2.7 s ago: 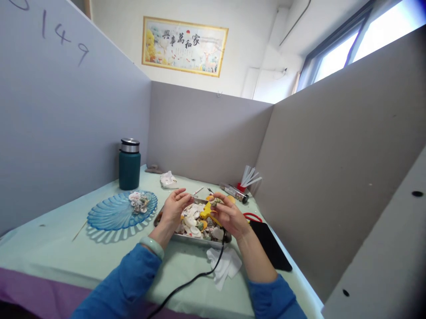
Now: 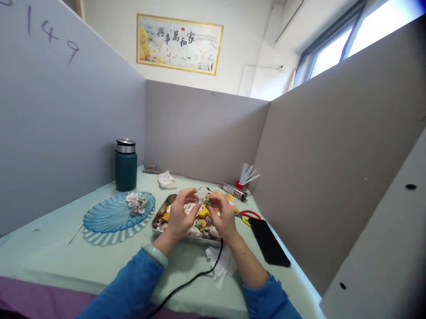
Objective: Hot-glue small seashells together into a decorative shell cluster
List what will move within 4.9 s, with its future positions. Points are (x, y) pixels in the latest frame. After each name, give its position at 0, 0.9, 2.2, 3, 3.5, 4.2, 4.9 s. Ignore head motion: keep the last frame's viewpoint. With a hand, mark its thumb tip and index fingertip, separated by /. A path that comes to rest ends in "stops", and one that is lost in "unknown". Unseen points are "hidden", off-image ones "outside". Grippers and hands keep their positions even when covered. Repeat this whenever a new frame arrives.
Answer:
small grey-green seashell cluster: (206, 201) (203, 202) (202, 204) (202, 204) (200, 205) stops
right hand: (209, 206)/(209, 199) (207, 206)/(205, 194) (206, 206)/(204, 200) (209, 204)/(204, 202) (205, 208)/(201, 209) stops

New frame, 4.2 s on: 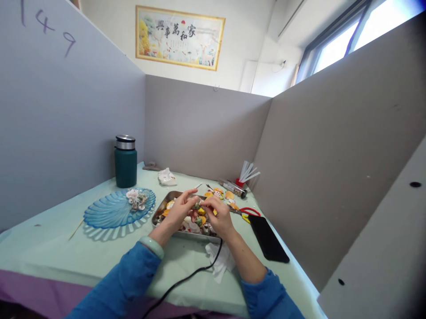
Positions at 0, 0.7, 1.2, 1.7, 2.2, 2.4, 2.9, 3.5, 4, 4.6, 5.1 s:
small grey-green seashell cluster: (198, 205) (199, 202) (200, 199) (202, 200) (201, 201) (201, 201) (201, 201) (201, 202) (202, 203) (205, 199) hidden
left hand: (201, 197)/(199, 191) (201, 198)/(199, 192) (198, 195)/(198, 187) (199, 200)/(197, 186) (199, 199)/(196, 186) (199, 201)/(196, 186) (199, 201)/(196, 187) (200, 200)/(196, 187) (199, 200)/(197, 188) (202, 202)/(195, 186) (197, 196)/(189, 186)
right hand: (205, 205)/(200, 207) (204, 206)/(200, 207) (201, 207)/(203, 202) (207, 205)/(205, 197) (205, 206)/(202, 197) (205, 207)/(202, 197) (204, 207)/(202, 197) (204, 207)/(202, 198) (204, 206)/(203, 198) (206, 203)/(206, 197) (208, 209)/(211, 203)

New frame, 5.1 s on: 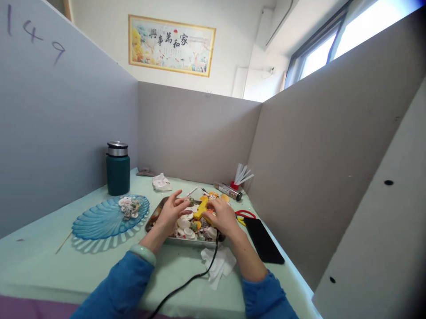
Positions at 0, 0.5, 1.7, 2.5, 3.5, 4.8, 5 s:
yellow hot glue gun: (202, 208) (202, 208) (204, 213) (198, 220) stops
left hand: (191, 201)/(184, 191) (191, 202)/(184, 193) (189, 201)/(181, 193) (190, 200)/(182, 193) (198, 210)/(193, 194) stops
right hand: (203, 213)/(206, 207) (209, 220)/(209, 216) (212, 219)/(211, 215) (212, 218)/(213, 214) (200, 212)/(197, 204) (195, 215)/(195, 210) (196, 214)/(196, 208)

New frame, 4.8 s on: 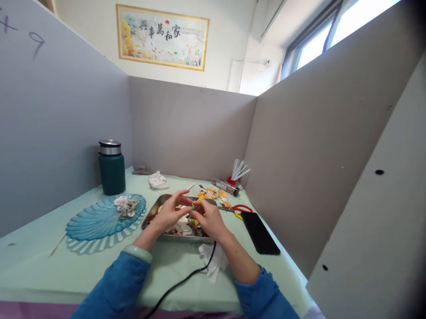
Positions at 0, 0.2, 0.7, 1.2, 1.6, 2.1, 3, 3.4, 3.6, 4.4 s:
right hand: (191, 212)/(192, 207) (192, 210)/(193, 204) (194, 209)/(194, 204) (193, 211)/(192, 206) (192, 212)/(192, 207) (194, 211)/(193, 206) (194, 212)/(194, 207) (195, 210)/(193, 203) (196, 209)/(193, 202) (195, 207)/(194, 198)

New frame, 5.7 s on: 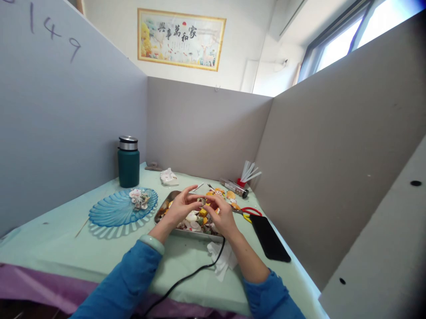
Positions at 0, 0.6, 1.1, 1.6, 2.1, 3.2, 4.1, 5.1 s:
left hand: (203, 202)/(199, 187) (202, 202)/(200, 187) (201, 202)/(201, 188) (200, 204)/(200, 192) (200, 204)/(202, 191) (202, 203)/(201, 186) (179, 186)/(185, 178) (185, 189)/(185, 188)

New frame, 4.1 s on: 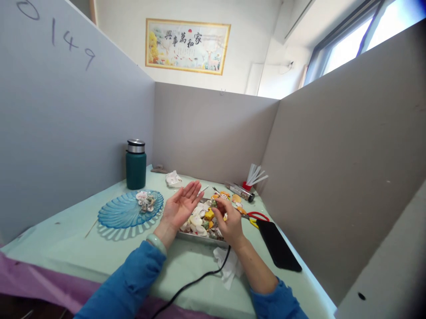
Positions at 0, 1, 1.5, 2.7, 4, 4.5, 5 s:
left hand: (185, 189)/(190, 181) (191, 192)/(191, 191) (208, 205)/(207, 191) stops

